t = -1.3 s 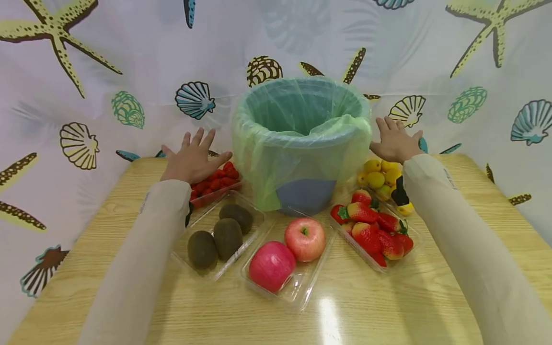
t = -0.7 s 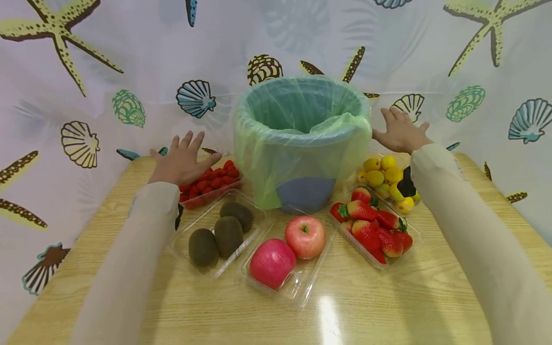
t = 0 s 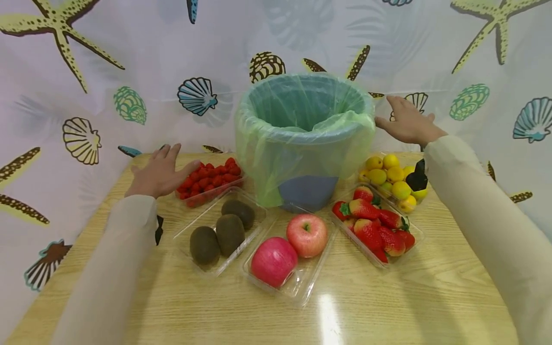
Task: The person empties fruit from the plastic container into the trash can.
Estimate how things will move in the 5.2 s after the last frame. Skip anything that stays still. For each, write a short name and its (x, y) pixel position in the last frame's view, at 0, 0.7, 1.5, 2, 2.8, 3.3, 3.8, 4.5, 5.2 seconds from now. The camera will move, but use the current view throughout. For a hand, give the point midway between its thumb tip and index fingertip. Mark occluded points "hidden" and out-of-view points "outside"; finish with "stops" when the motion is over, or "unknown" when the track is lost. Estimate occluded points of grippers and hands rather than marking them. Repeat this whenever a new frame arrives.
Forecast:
clear plastic fruit tray: (209, 187) (209, 187) (209, 187) (209, 187) (209, 184) (210, 185) (207, 182) (204, 186) (185, 166)
pile of small red berries: (210, 180) (210, 180) (210, 180) (210, 180) (211, 178) (213, 177) (211, 176) (208, 180) (191, 160)
left hand: (184, 155) (173, 164) (168, 176) (170, 178) (173, 183) (178, 187) (174, 181) (174, 184) (154, 168)
right hand: (355, 112) (356, 99) (336, 89) (318, 91) unknown

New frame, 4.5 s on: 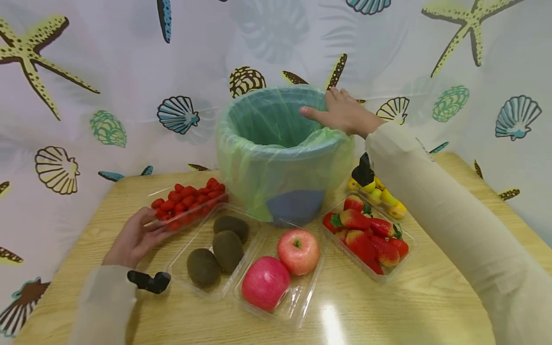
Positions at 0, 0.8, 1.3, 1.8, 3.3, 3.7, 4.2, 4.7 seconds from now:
clear plastic fruit tray: (187, 207) (164, 188) (154, 164) hidden (225, 106) (250, 112) (257, 120) (257, 123)
pile of small red berries: (188, 202) (167, 185) (156, 162) hidden (224, 102) (248, 109) (255, 120) (254, 128)
left hand: (158, 204) (135, 190) (124, 168) unknown

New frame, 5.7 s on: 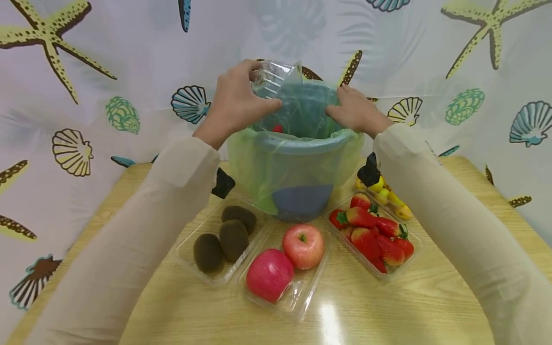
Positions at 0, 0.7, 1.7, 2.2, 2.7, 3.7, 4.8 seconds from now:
clear plastic fruit tray: (278, 94) (258, 82) (193, 96) (167, 110) (175, 139) (187, 191) (196, 192)
left hand: (258, 93) (222, 75) (158, 92) (130, 116) (138, 144) (155, 190) (167, 196)

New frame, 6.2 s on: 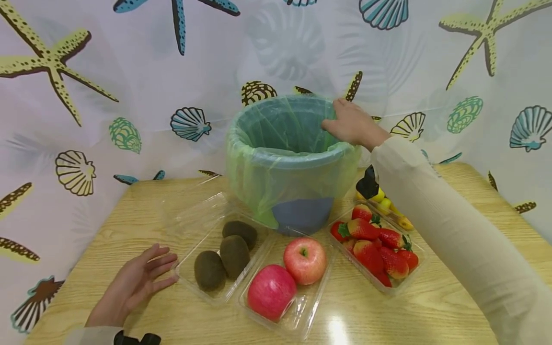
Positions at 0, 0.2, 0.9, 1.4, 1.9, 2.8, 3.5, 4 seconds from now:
clear plastic fruit tray: (223, 256) (223, 256) (223, 256) (221, 260) (217, 262) (220, 259) (212, 259) (213, 257)
left hand: (165, 237) (167, 244) (175, 263) (176, 274) (172, 277) (178, 275) (167, 269) (169, 259)

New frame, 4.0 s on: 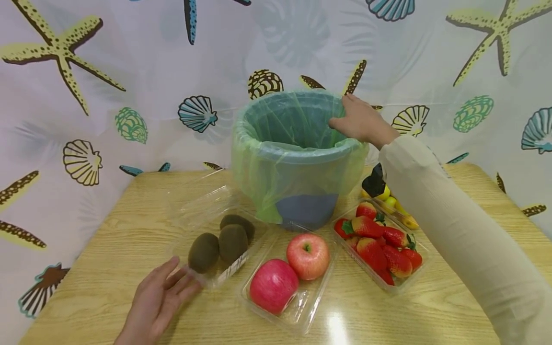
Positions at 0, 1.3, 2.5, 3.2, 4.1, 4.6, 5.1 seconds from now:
clear plastic fruit tray: (218, 246) (215, 247) (200, 237) (172, 207) (162, 169) (161, 145) (175, 123)
three brown kiwis: (223, 242) (220, 244) (203, 234) (174, 203) (167, 163) (166, 140) (181, 119)
left hand: (176, 247) (180, 254) (162, 248) (134, 222) (130, 181) (133, 165) (145, 140)

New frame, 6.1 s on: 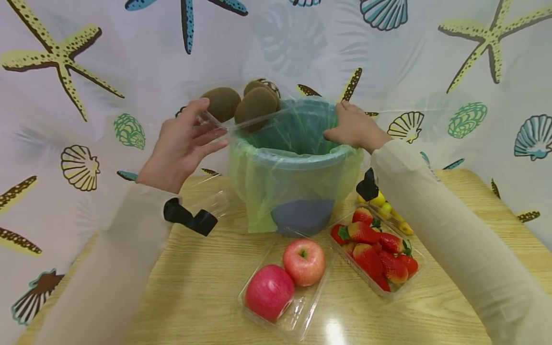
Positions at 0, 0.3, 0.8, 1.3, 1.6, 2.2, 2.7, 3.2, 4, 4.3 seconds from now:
clear plastic fruit tray: (244, 105) (258, 106) (269, 111) (278, 118) (279, 120) (284, 121) (292, 123) (290, 120) (270, 111) (256, 105)
three brown kiwis: (244, 104) (257, 105) (269, 109) (279, 118) (283, 123) (289, 128) (307, 150) hidden hidden hidden
left hand: (201, 112) (217, 109) (232, 110) (235, 107) (242, 110) (253, 116) (261, 119) (259, 117) (227, 107) (216, 107)

